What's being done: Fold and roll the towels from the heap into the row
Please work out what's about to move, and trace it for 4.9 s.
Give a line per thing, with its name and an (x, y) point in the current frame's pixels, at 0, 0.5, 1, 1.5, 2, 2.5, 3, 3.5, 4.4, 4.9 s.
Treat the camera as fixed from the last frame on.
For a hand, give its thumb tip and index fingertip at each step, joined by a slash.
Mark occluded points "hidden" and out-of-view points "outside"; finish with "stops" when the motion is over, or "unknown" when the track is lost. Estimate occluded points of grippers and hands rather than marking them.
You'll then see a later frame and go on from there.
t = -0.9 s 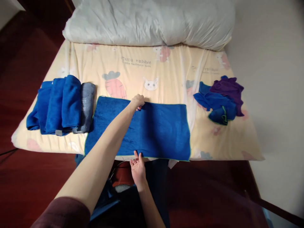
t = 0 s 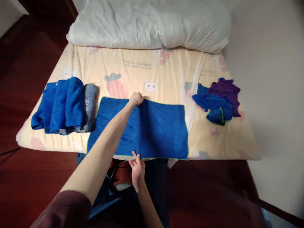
blue towel with green trim: (140, 129) (146, 138) hidden hidden hidden outside (136, 140) (135, 117) (135, 130) (137, 126)
left hand: (144, 97)/(141, 101) (152, 69)/(143, 79) unknown
right hand: (140, 154)/(134, 152) (176, 171)/(166, 171) unknown

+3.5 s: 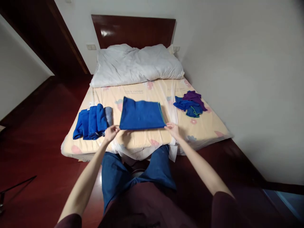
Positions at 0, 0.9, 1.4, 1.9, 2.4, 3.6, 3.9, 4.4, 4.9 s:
blue towel with green trim: (142, 115) (142, 128) (142, 129) (142, 130) (143, 128) (142, 124) stops
left hand: (121, 129)/(119, 127) (123, 141)/(120, 142) (125, 124)/(123, 126) (128, 113)/(126, 114) (129, 114)/(128, 113) (138, 119)/(136, 114) (140, 125)/(138, 120) (132, 134)/(130, 129) (126, 136)/(124, 139)
right hand: (163, 127)/(167, 127) (162, 140)/(165, 139) (158, 120)/(159, 120) (157, 115)/(158, 115) (157, 112)/(159, 113) (144, 123)/(144, 116) (147, 124)/(147, 117) (156, 132)/(157, 126) unknown

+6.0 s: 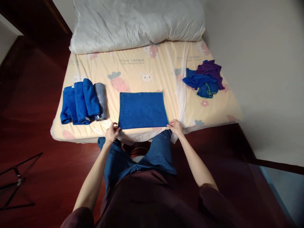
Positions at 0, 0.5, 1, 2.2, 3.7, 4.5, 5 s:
blue towel with green trim: (143, 110) (143, 110) (143, 110) (142, 109) (142, 108) (142, 107) (143, 116)
left hand: (120, 128)/(118, 125) (122, 130)/(125, 125) (119, 124)/(123, 121) (119, 120)/(120, 121) (121, 124)/(120, 119) (124, 121)/(129, 115) (119, 133)/(125, 127)
right hand: (167, 125)/(169, 124) (165, 126)/(161, 121) (167, 123)/(163, 119) (167, 117)/(168, 120) (170, 118)/(169, 113) (162, 118)/(158, 113) (168, 131)/(162, 126)

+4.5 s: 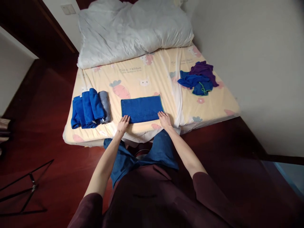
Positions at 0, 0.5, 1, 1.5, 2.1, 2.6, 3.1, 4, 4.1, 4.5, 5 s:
blue towel with green trim: (142, 110) (143, 118) (143, 118) (143, 118) (143, 117) (143, 116) (143, 120) stops
left hand: (126, 122)/(130, 117) (122, 134)/(127, 128) (122, 127)/(123, 128) (121, 125)/(120, 128) (124, 129)/(123, 126) (126, 127)/(130, 120) (122, 133)/(127, 126) (122, 125)/(120, 126) (122, 125)/(120, 126) (124, 127)/(123, 123) (126, 128)/(129, 121)
right hand: (161, 117)/(157, 113) (167, 129)/(161, 124) (168, 124)/(166, 122) (167, 120)/(168, 125) (166, 123)/(166, 119) (163, 124)/(159, 118) (168, 127)/(163, 121) (166, 120)/(169, 120) (166, 120)/(169, 120) (167, 121)/(166, 118) (164, 123)/(159, 118)

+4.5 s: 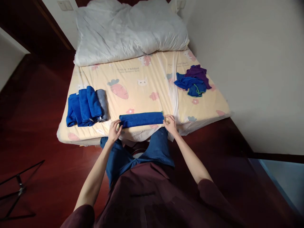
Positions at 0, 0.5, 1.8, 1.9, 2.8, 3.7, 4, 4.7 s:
blue towel with green trim: (141, 119) (141, 119) (141, 120) (141, 119) (142, 120) (143, 122) (142, 121) (128, 107)
left hand: (122, 126)/(121, 122) (124, 127)/(127, 120) (119, 121)/(117, 119) (122, 121)/(120, 117) (123, 148)/(123, 144) (123, 120)/(122, 125) (123, 115)/(121, 119) (111, 93)/(109, 91)
right hand: (164, 120)/(163, 117) (161, 123)/(156, 117) (161, 117)/(162, 117) (158, 117)/(159, 113) (166, 122)/(164, 118) (161, 121)/(159, 115) (161, 120)/(155, 116) (141, 121)/(140, 117)

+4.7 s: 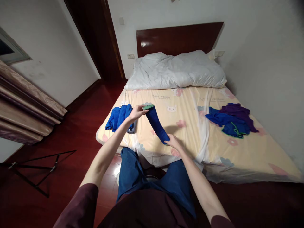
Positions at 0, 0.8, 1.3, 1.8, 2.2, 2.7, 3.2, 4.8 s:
blue towel with green trim: (157, 125) (138, 114) (140, 111) (140, 111) (140, 111) (143, 109) (142, 109) (137, 115)
left hand: (150, 111)/(148, 109) (134, 99)/(134, 98) (138, 114)/(138, 106) (153, 166)/(156, 168) (151, 136)/(156, 134) (142, 122)/(144, 119) (144, 122)/(145, 118) (173, 139)/(172, 132)
right hand: (165, 141)/(164, 138) (138, 130)/(141, 128) (145, 132)/(153, 126) (170, 164)/(169, 164) (177, 163)/(175, 163) (179, 162)/(176, 163) (181, 163)/(178, 164) unknown

